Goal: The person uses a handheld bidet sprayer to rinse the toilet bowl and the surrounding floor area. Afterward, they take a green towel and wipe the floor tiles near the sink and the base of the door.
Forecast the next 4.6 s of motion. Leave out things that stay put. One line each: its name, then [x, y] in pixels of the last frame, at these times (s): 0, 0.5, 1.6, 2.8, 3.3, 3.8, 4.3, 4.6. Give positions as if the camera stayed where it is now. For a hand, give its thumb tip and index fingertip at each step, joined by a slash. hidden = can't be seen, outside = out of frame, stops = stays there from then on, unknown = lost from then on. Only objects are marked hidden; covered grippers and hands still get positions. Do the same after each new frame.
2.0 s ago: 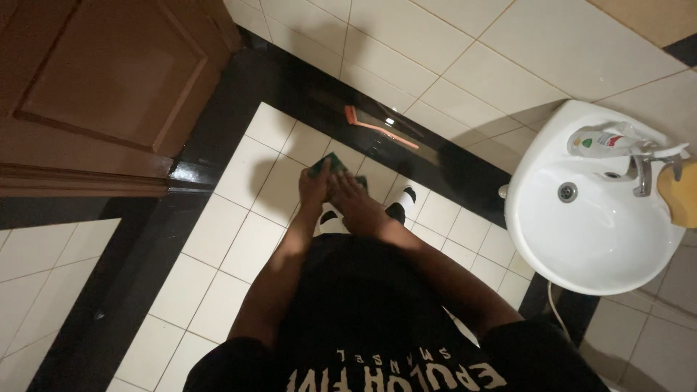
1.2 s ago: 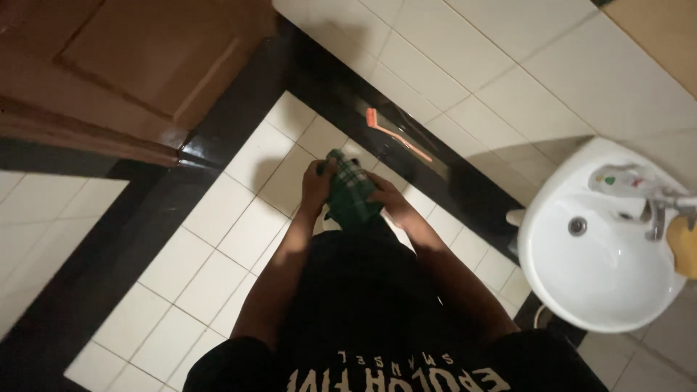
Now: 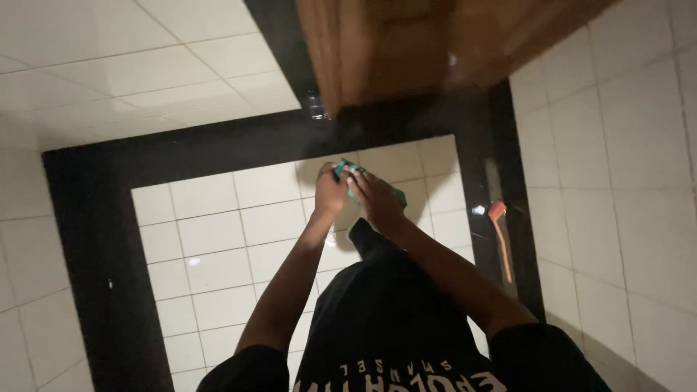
green plaid towel: [354, 180] [357, 211] outside outside outside outside outside outside
left hand: [346, 167]/[340, 170] [292, 234]/[286, 227] [211, 55]/[214, 52] [199, 65]/[217, 71] [203, 61]/[215, 65] [206, 62]/[216, 65] [214, 73]/[225, 70] [216, 78]/[226, 80]
right hand: [363, 195]/[347, 178] [355, 204]/[368, 191] outside outside outside outside outside outside

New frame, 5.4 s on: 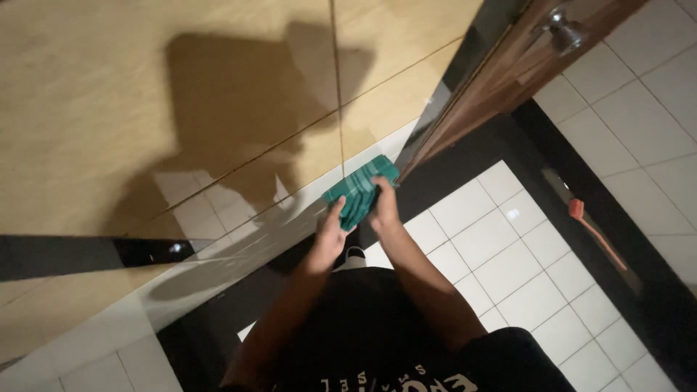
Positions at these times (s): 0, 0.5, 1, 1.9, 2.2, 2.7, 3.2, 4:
green plaid towel: [360, 192] [348, 236] [327, 225] [331, 238] [340, 239] [343, 249] [306, 244] [316, 250]
left hand: [343, 192]/[340, 200] [323, 244]/[324, 248] [292, 257]/[297, 261] [310, 254]/[311, 255] [322, 253]/[325, 255] [314, 260]/[328, 270] [284, 284]/[274, 277] [292, 272]/[289, 272]
right hand: [372, 172]/[369, 170] [350, 212]/[364, 212] [348, 180]/[352, 169] [342, 223]/[352, 216] [347, 226]/[357, 225] [348, 226]/[357, 225] [337, 201]/[338, 191] [323, 234]/[329, 232]

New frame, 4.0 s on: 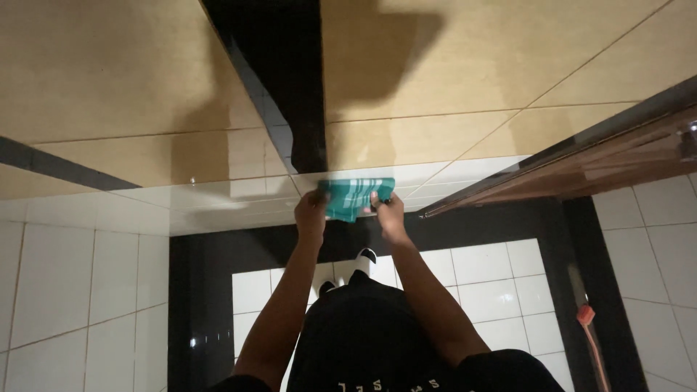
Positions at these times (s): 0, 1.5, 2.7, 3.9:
green plaid towel: [355, 198] [377, 183] [377, 102] [351, 105]
left hand: [327, 195]/[323, 194] [361, 168]/[352, 174] [354, 92]/[347, 92] [333, 94]/[322, 89]
right hand: [370, 193]/[374, 196] [397, 178]/[402, 188] [399, 100]/[401, 109] [374, 98]/[376, 109]

